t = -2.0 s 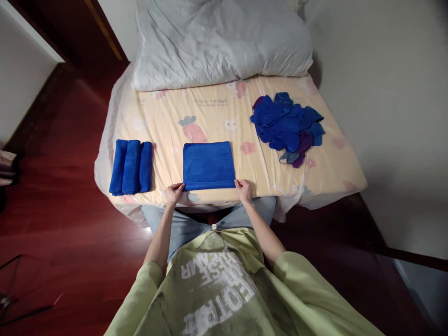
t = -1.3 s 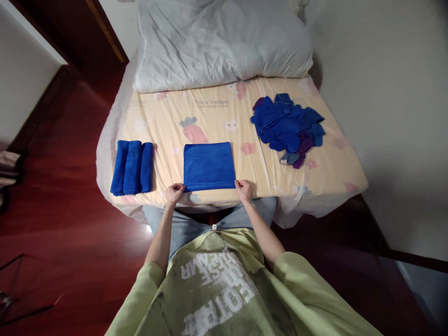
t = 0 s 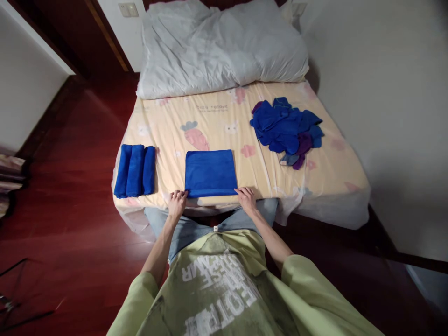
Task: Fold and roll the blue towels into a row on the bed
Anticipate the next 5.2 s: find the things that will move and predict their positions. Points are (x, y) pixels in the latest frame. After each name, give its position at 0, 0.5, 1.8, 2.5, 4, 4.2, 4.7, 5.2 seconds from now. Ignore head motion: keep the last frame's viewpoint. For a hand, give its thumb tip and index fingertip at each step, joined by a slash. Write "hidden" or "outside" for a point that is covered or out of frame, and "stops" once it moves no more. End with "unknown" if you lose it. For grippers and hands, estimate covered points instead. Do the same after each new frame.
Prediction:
blue towel: (211, 174) (211, 177) (211, 177) (211, 175) (211, 174) (211, 180) stops

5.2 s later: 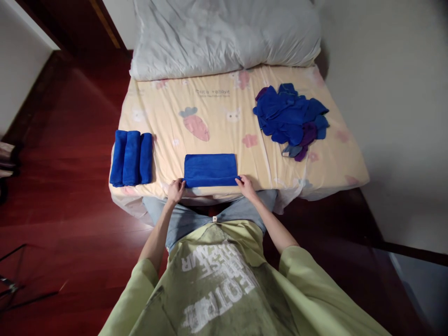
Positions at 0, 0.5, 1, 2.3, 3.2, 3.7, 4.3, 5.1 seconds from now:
blue towel: (211, 171) (211, 171) (211, 171) (211, 170) (210, 174) (210, 173) (210, 172) (210, 181)
left hand: (184, 181)/(185, 181) (185, 180)/(185, 180) (185, 181)/(184, 179) (186, 185)/(191, 177) (185, 184)/(184, 181) (184, 177)/(184, 179) (185, 178)/(185, 173) (185, 192)/(190, 185)
right hand: (236, 179)/(236, 178) (235, 179)/(237, 180) (236, 180)/(238, 180) (238, 185)/(233, 179) (237, 183)/(235, 178) (236, 176)/(236, 174) (236, 177)/(234, 173) (237, 189)/(231, 182)

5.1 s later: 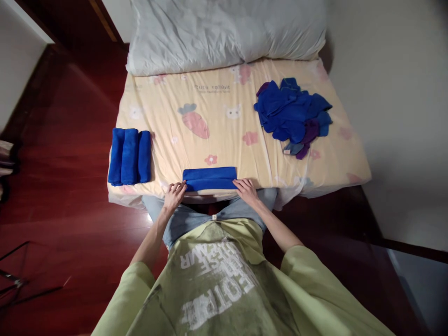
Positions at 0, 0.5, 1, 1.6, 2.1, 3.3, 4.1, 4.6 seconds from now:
blue towel: (209, 179) (209, 174) (209, 174) (212, 174) (213, 172) (164, 162) (155, 162) (152, 157)
left hand: (184, 191)/(190, 184) (183, 179)/(183, 175) (182, 174)/(182, 173) (188, 182)/(189, 170) (187, 177)/(189, 169) (159, 186)/(163, 182) (159, 186)/(158, 178) (196, 176)/(201, 168)
right hand: (237, 187)/(231, 181) (236, 176)/(235, 175) (233, 172)/(233, 171) (233, 180)/(230, 175) (236, 177)/(231, 173) (156, 136)/(155, 138) (145, 164)/(145, 153) (217, 165)/(212, 157)

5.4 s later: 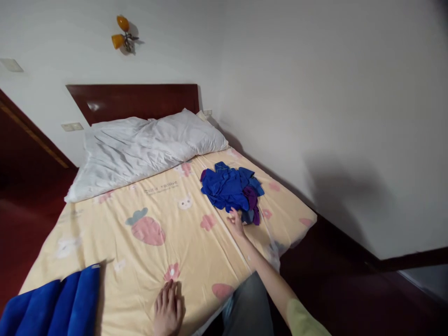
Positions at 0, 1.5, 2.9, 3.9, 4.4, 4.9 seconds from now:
blue towel: (230, 193) outside outside outside outside (191, 290)
left hand: (177, 296)/(178, 282) outside unknown
right hand: (227, 217)/(230, 209) outside (234, 320)/(233, 322) (280, 254)/(278, 246) (324, 251)/(320, 244) (244, 219)/(246, 220)

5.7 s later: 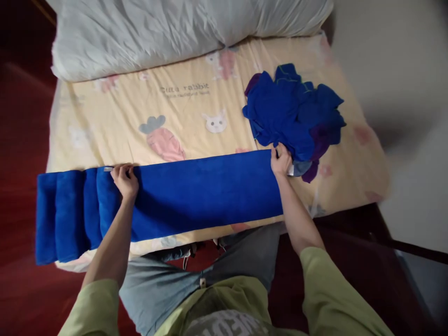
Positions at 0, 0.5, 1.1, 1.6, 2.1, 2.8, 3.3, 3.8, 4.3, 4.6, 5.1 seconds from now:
blue towel: (203, 195) (203, 195) (211, 191) (210, 189) (210, 191) (209, 191) (208, 192) (209, 187) (209, 191) stops
left hand: (132, 168)/(134, 167) (133, 168)/(136, 166) (163, 183)/(155, 171) (155, 179)/(142, 169) (152, 209)/(145, 196) (128, 247)/(129, 238) (132, 238)/(131, 238) (130, 244)/(129, 249) (154, 220)/(148, 207) (148, 184)/(136, 174) (148, 179)/(133, 169)

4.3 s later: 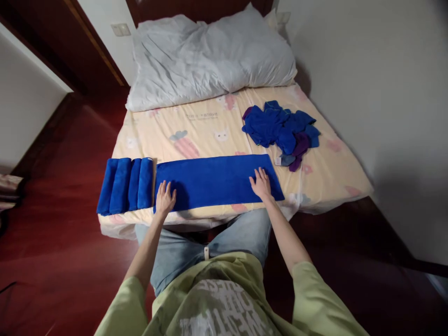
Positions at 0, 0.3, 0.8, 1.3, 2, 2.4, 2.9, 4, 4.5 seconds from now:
blue towel: (216, 181) (215, 184) (216, 185) (216, 183) (218, 181) (218, 180) (206, 178) (181, 147) (207, 174)
left hand: (175, 191)/(172, 184) (173, 171)/(165, 165) (173, 168)/(164, 162) (225, 223)/(225, 222) (223, 201)/(222, 206) (224, 199)/(220, 210) (187, 196)/(184, 194) (85, 112)/(79, 106) (126, 143)/(116, 139)
right hand: (253, 178)/(256, 171) (253, 163)/(258, 158) (258, 159)/(264, 154) (220, 154)/(220, 155) (212, 160)/(215, 158) (212, 159)/(214, 155) (216, 138)/(222, 136) (243, 101)/(256, 97) (269, 140)/(278, 135)

